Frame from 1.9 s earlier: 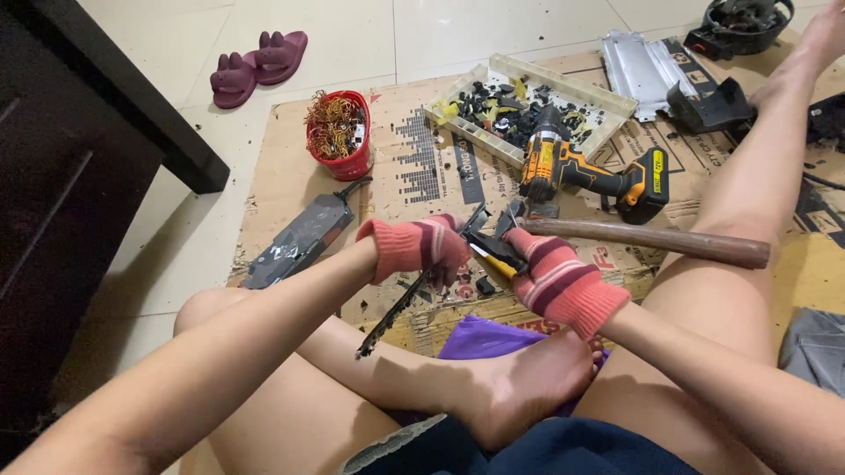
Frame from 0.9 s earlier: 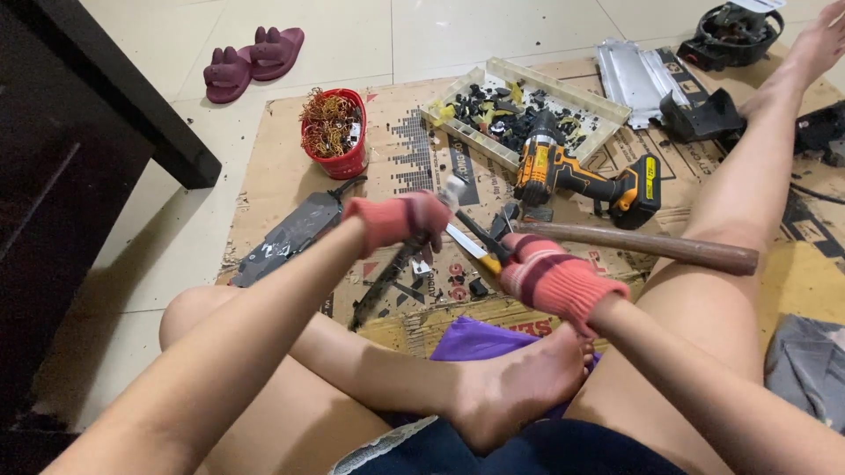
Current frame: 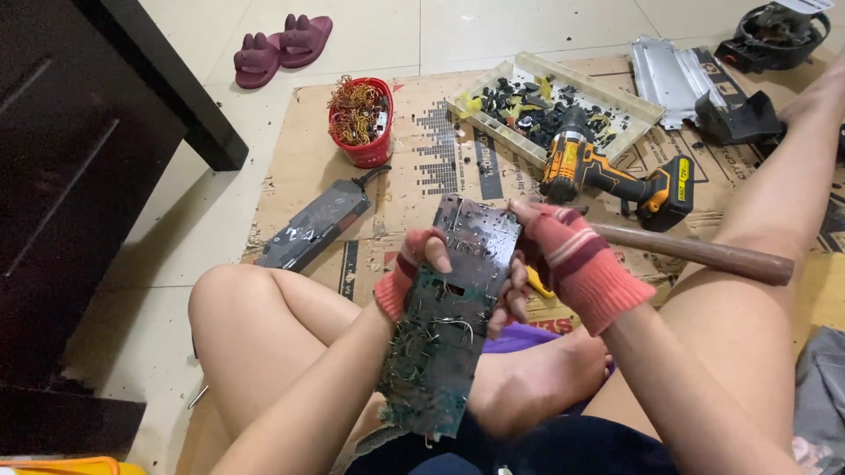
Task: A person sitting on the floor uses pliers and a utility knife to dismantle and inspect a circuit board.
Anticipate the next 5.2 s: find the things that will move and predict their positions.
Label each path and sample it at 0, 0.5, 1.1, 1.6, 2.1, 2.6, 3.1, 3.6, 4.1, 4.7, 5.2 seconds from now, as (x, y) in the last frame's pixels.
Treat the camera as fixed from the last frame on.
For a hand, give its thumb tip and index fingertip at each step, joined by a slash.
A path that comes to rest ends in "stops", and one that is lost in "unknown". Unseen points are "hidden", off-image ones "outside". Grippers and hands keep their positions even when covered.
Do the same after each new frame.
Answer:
dark green circuit board: (449, 317) (428, 313) (419, 313) (412, 311) (445, 305) (456, 298) (407, 230) (409, 257) (418, 249) (409, 245) (404, 239)
screwdriver with wrapped handle: hidden hidden hidden hidden hidden hidden hidden hidden hidden (554, 240) (483, 263)
left hand: (446, 263)/(435, 259) (490, 284)/(504, 284) (480, 277)/(469, 292) (473, 279)/(468, 288) (488, 262)/(482, 273) (493, 257)/(490, 223) (453, 261)/(453, 205) (392, 215)/(384, 202) (429, 281)/(426, 238) (429, 272)/(413, 239) (426, 265)/(407, 234)
right hand: (518, 203)/(506, 225) (494, 220)/(500, 224) (492, 241)/(497, 249) (487, 244)/(500, 233) (518, 213)/(536, 211) (522, 254)/(498, 249) (527, 247)/(523, 247) (534, 262)/(543, 257) (517, 267)/(534, 260) (569, 250)/(591, 268) (487, 296)/(506, 275)

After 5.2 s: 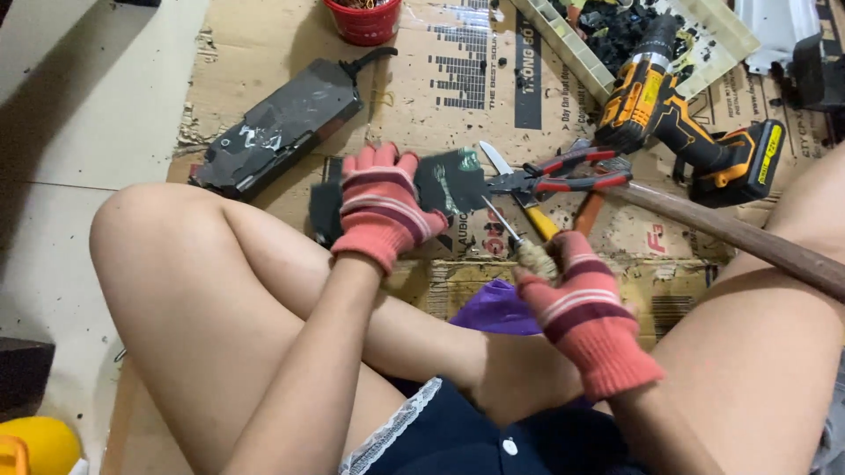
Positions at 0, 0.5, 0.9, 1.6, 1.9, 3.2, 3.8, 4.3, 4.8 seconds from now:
dark green circuit board: (416, 189) (362, 150) (403, 197) (396, 194) stops
screwdriver with wrapped handle: (531, 253) (492, 201) (545, 217) (705, 233) (784, 225) outside stops
small silver metal plate: hidden (452, 161) (500, 88) (500, 88) (490, 96) (507, 232) (525, 239) (565, 228) (576, 225)
left hand: (435, 217)/(411, 168) (376, 180)/(351, 123) (443, 226)/(430, 164) (494, 97)/(482, 66) (493, 101)/(478, 83) (509, 241)/(499, 223) (536, 253)/(524, 232) (586, 258)/(572, 200) (594, 269)/(588, 206)
right hand: (515, 280)/(540, 251) (482, 218)/(486, 195) (526, 239)/(546, 219) (596, 262)/(612, 240) (585, 238)/(599, 226) (528, 244)/(523, 236) (538, 246)/(536, 248) (578, 243)/(589, 218) (605, 221)/(620, 175)

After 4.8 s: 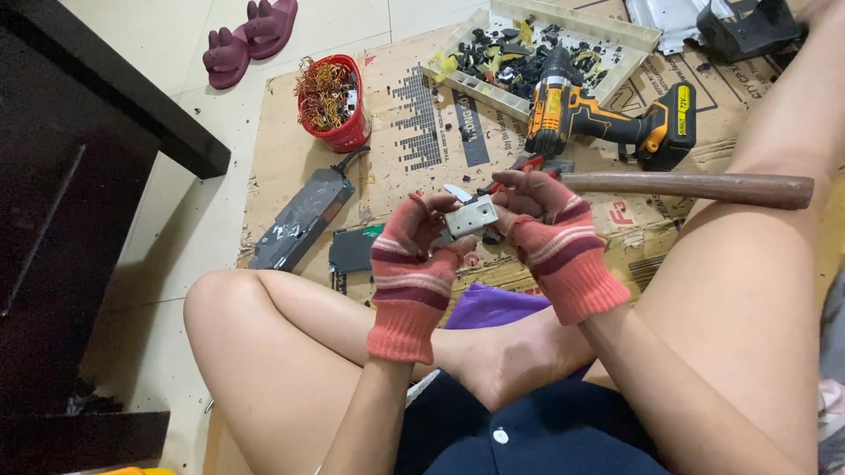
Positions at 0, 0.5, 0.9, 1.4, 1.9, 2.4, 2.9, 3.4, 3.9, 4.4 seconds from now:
screwdriver with wrapped handle: (546, 242) (546, 242) (546, 242) (507, 221) (466, 201) (283, 162) (245, 140) (271, 149) (305, 163) (327, 160)
small silver metal plate: (471, 216) (466, 218) (461, 245) (378, 244) (352, 198) (401, 198) (400, 199) (403, 200) (345, 201) (318, 175)
left hand: (480, 241)/(454, 196) (479, 238)/(453, 199) (465, 263)/(456, 236) (379, 254)/(370, 247) (350, 211)/(343, 201) (399, 206)/(392, 199) (394, 203)/(390, 196) (395, 208)/(388, 197) (342, 206)/(344, 203) (321, 178)/(316, 172)
right hand: (490, 207)/(498, 173) (491, 201)/(485, 199) (487, 239)/(479, 232) (547, 244)/(562, 225) (524, 227)/(554, 210) (404, 201)/(413, 192) (386, 179)/(394, 179) (396, 199)/(403, 196) (403, 203)/(414, 181) (397, 205)/(415, 198)

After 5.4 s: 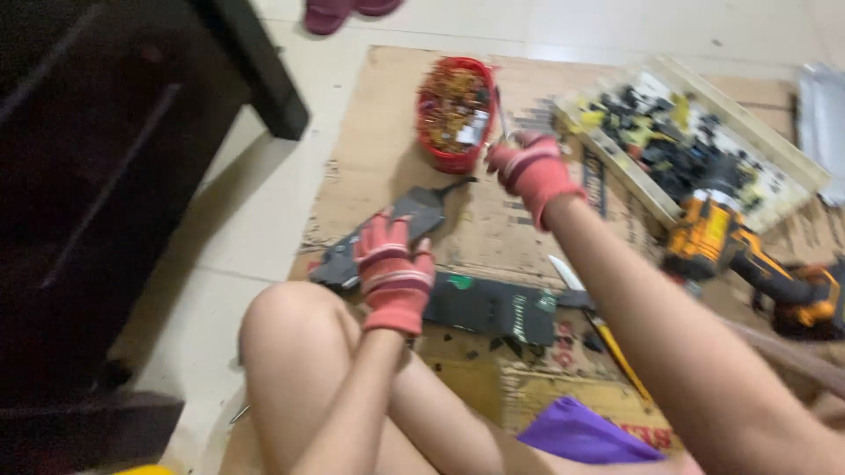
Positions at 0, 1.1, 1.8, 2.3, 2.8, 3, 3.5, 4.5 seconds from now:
dark green circuit board: (473, 305) (486, 306) (487, 304) (482, 310) (485, 317) (485, 316) (486, 315) (477, 274)
red and black pliers: (576, 300) (576, 300) (615, 290) (591, 243) stops
screwdriver with wrapped handle: (503, 136) (706, 322) (644, 278) (722, 281) hidden hidden hidden (572, 322)
left hand: (427, 244)/(410, 218) (479, 291)/(469, 261) (498, 333)/(506, 285) (492, 339)/(500, 289) (498, 356)/(511, 300) (505, 358)/(509, 297) (506, 354)/(502, 298) (515, 292)/(473, 254)
right hand: (487, 149)/(510, 137) (691, 356)/(705, 325) (635, 295)/(660, 275) (727, 290)/(732, 286) (725, 310)/(719, 286) (732, 315)/(708, 284) (715, 326)/(705, 291) (570, 345)/(574, 316)

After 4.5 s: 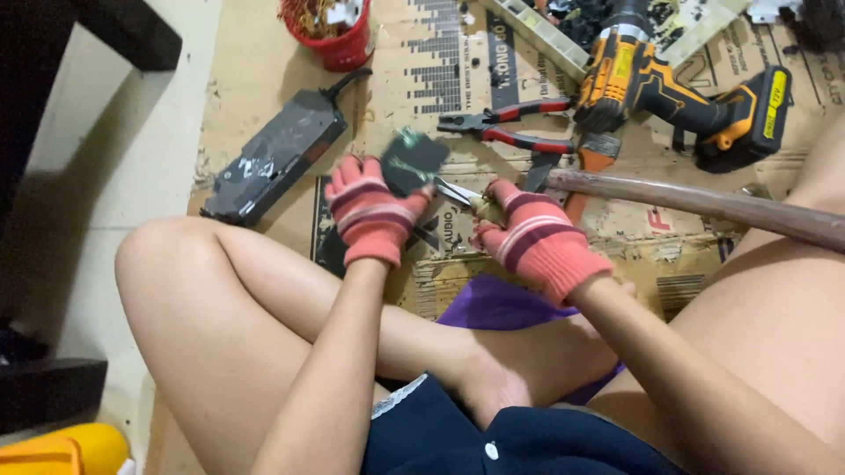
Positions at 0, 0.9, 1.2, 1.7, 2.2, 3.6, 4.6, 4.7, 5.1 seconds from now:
dark green circuit board: (389, 182) (374, 193) (371, 195) (365, 195) (368, 198) (367, 192) (356, 199) (355, 198) (357, 204)
screwdriver with wrapped handle: (483, 206) (434, 196) (435, 201) (419, 183) (411, 169) (416, 176) hidden hidden hidden
small black cover piece: hidden hidden hidden hidden hidden (402, 146) (399, 137) (396, 135) (355, 91)
left hand: (426, 190)/(377, 160) (398, 174)/(371, 165) (400, 173)/(376, 168) (396, 173)/(370, 172) (402, 170)/(376, 167) (397, 169)/(374, 167) (396, 170)/(369, 168) (396, 171)/(368, 169) (398, 175)/(369, 176)
right hand: (482, 229)/(488, 200) (429, 206)/(442, 203) (432, 206)/(446, 200) (418, 191)/(433, 195) (420, 166)/(435, 163) (402, 190)/(413, 163) (405, 152)/(418, 150) (401, 138)/(420, 147) (360, 83)/(384, 86)

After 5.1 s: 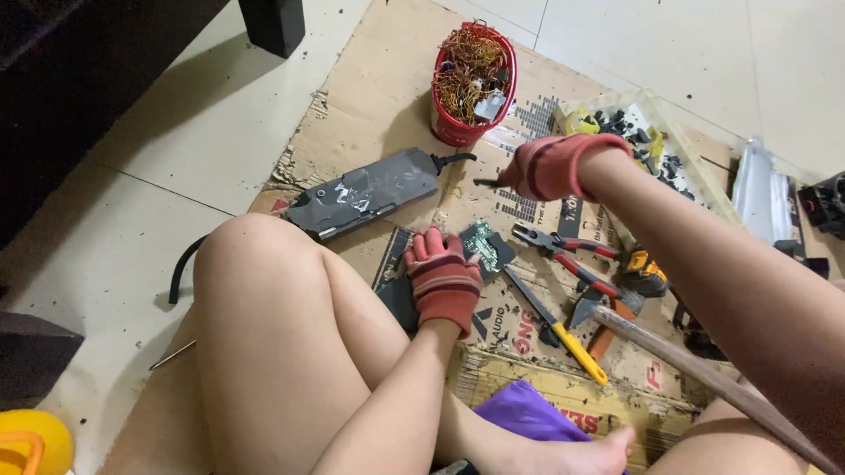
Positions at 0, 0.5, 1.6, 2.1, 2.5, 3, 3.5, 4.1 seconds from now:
screwdriver with wrapped handle: hidden (579, 297) (678, 345) (629, 346) (625, 352) (625, 347) (615, 349) (605, 350)
small black cover piece: (488, 182) (550, 222) (634, 327) (584, 313) (567, 334) (578, 337) (576, 336) (579, 329)
left hand: (480, 260)/(453, 248) (502, 216)/(523, 200) (633, 339)/(587, 303) (567, 319)/(544, 299) (561, 325)/(546, 304) (574, 322)/(563, 314) (574, 338)/(558, 312) (560, 328)/(555, 312)
right hand: (505, 183)/(510, 188) (580, 261)/(545, 227) (629, 354)/(644, 318) (603, 332)/(599, 320) (599, 335)/(597, 333) (607, 330)/(598, 332) (602, 329)/(589, 330) (576, 353)/(573, 333)

